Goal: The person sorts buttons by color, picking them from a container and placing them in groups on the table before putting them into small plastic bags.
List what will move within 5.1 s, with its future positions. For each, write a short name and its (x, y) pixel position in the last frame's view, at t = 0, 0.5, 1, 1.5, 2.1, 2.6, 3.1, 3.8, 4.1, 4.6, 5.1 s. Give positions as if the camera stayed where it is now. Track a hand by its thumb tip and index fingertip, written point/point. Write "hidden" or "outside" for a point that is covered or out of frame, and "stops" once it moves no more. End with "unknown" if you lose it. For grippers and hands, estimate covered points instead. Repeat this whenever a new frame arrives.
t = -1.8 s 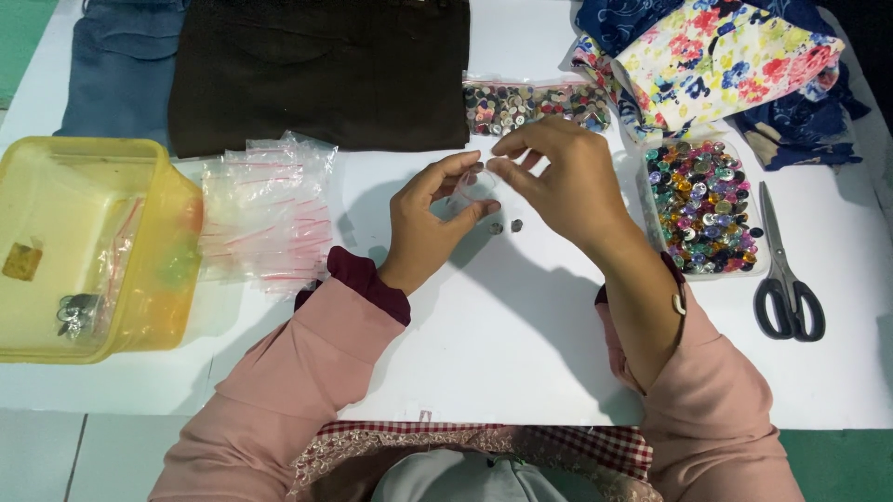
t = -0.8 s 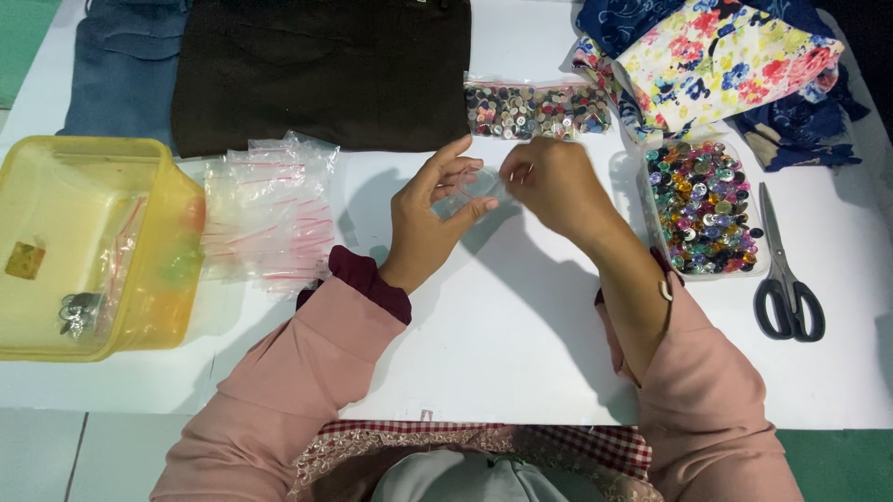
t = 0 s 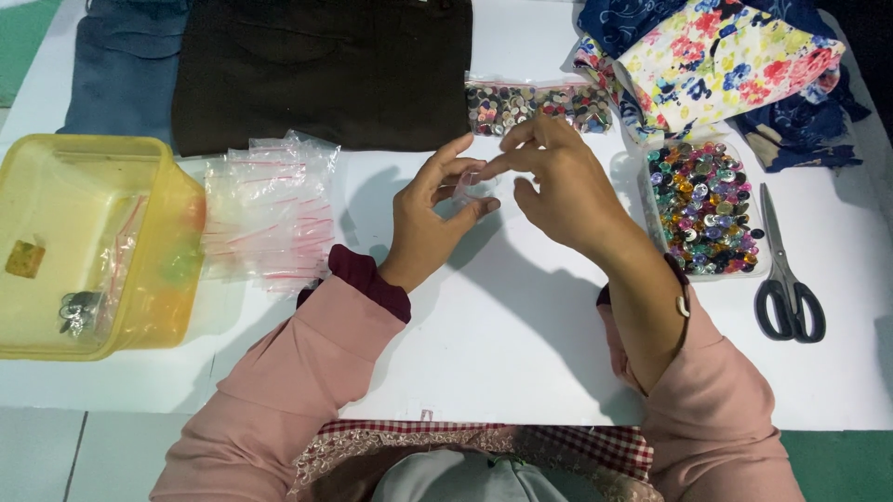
small clear zip bag: (473, 191) (469, 200) (323, 253) (29, 269) (86, 291) hidden hidden (114, 283) (114, 283) hidden hidden
left hand: (499, 202)/(470, 136) (489, 213)/(485, 183) (329, 285)/(331, 251) (3, 270)/(4, 258) (31, 304)/(39, 301) (63, 314)/(69, 322) (131, 225)/(130, 201) (588, 224)/(591, 231) (645, 200)/(661, 176) (659, 196)/(662, 192) (699, 185)/(706, 169)
right hand: (521, 177)/(489, 165) (471, 179)/(471, 168) (320, 227)/(320, 208) (42, 311)/(30, 310) (113, 269)/(136, 279) (86, 267)/(95, 266) (185, 226)/(168, 233) (737, 183)/(723, 175) (744, 208)/(738, 188) (734, 219)/(729, 200) (730, 225)/(730, 205)

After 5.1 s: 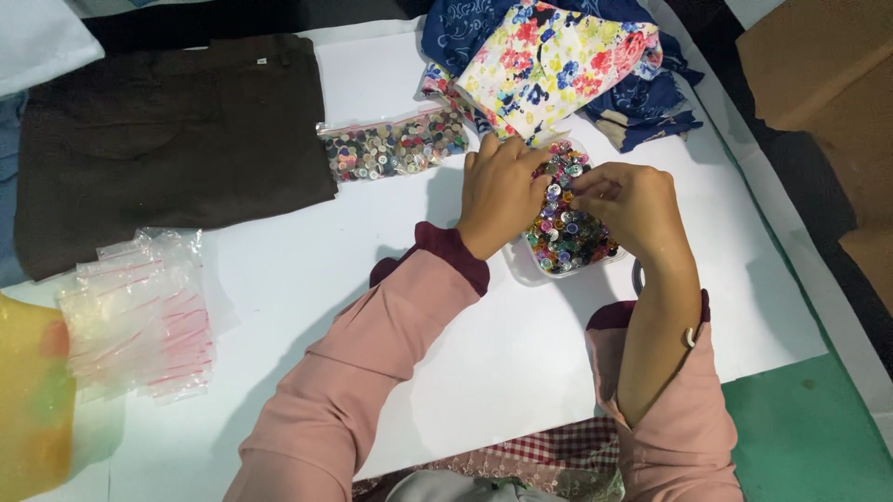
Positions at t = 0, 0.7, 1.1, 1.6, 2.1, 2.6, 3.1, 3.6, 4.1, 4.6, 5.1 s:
dark round button: hidden (525, 177) (432, 226) (395, 247) stops
dark round button: hidden hidden hidden hidden hidden hidden hidden hidden hidden (420, 211) (401, 237)
dark round button: hidden hidden hidden hidden hidden hidden (592, 199) (593, 198) (596, 198) (504, 223) (417, 247)
left hand: (545, 177)/(548, 160) (544, 175)/(538, 174) (424, 226)/(419, 226) (384, 249)/(380, 252) (412, 240)/(404, 234) (517, 186)/(519, 177) (523, 155)/(532, 150) (513, 146)/(529, 153) (517, 128)/(530, 144) (408, 216)/(406, 214) (394, 252)/(394, 251)
right hand: (580, 208)/(575, 189) (580, 198)/(580, 183) (467, 228)/(452, 220) (427, 245)/(422, 235) (499, 194)/(497, 175) (599, 204)/(598, 188) (599, 205)/(599, 190) (593, 203)/(596, 198) (593, 198)/(600, 199) (550, 167)/(547, 175) (422, 252)/(425, 250)

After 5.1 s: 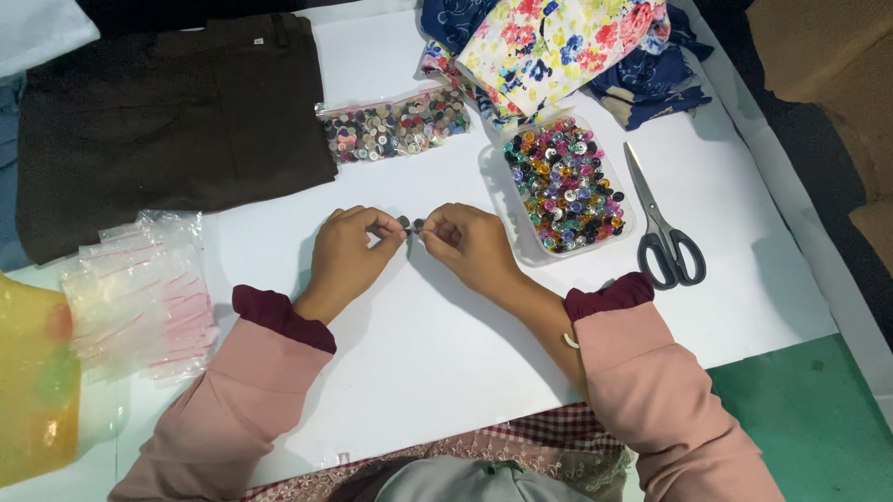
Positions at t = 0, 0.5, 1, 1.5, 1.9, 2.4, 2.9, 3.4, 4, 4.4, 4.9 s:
dark round button: hidden hidden hidden hidden hidden hidden hidden (554, 213) (482, 226) (393, 239) (395, 244)
left hand: (396, 237)/(396, 236) (397, 234)/(392, 229) (486, 226)/(489, 218) (537, 218)/(534, 211) (537, 218)/(537, 213) (544, 215)/(543, 216) (550, 213)/(546, 213) (547, 218)/(543, 216) (478, 231)/(472, 229) (382, 246)/(382, 244) (389, 246)/(386, 240)
right hand: (425, 237)/(428, 234) (432, 236)/(433, 231) (535, 190)/(531, 186) (567, 246)/(560, 222) (573, 227)/(565, 209) (571, 236)/(565, 217) (570, 239)/(561, 220) (569, 232)/(562, 219) (570, 205)/(571, 196) (442, 235)/(438, 234) (435, 241)/(434, 238)

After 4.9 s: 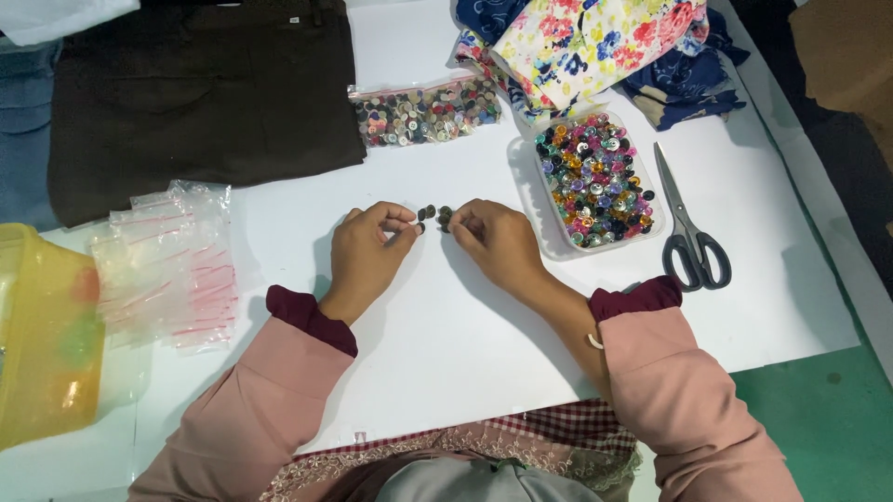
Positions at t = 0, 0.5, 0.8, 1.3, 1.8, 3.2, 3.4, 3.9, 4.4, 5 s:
dark round button: hidden hidden hidden hidden hidden hidden (596, 188) (581, 194) stops
left hand: (414, 231)/(410, 224) (448, 227)/(444, 218) (532, 245)/(535, 240) (575, 239)/(576, 230) (574, 232)/(583, 210) (590, 197)/(593, 173) (596, 197)/(592, 189) (579, 201)/(572, 198) (575, 205)/(573, 201) (580, 207)/(577, 203)
right hand: (458, 229)/(458, 226) (517, 191)/(517, 184) (613, 208)/(621, 211) (598, 240)/(592, 228) (592, 223)/(596, 218) (597, 181)/(597, 180) (594, 182)/(594, 183) (622, 186)/(622, 179) (617, 193)/(617, 177) (614, 171)/(611, 161)

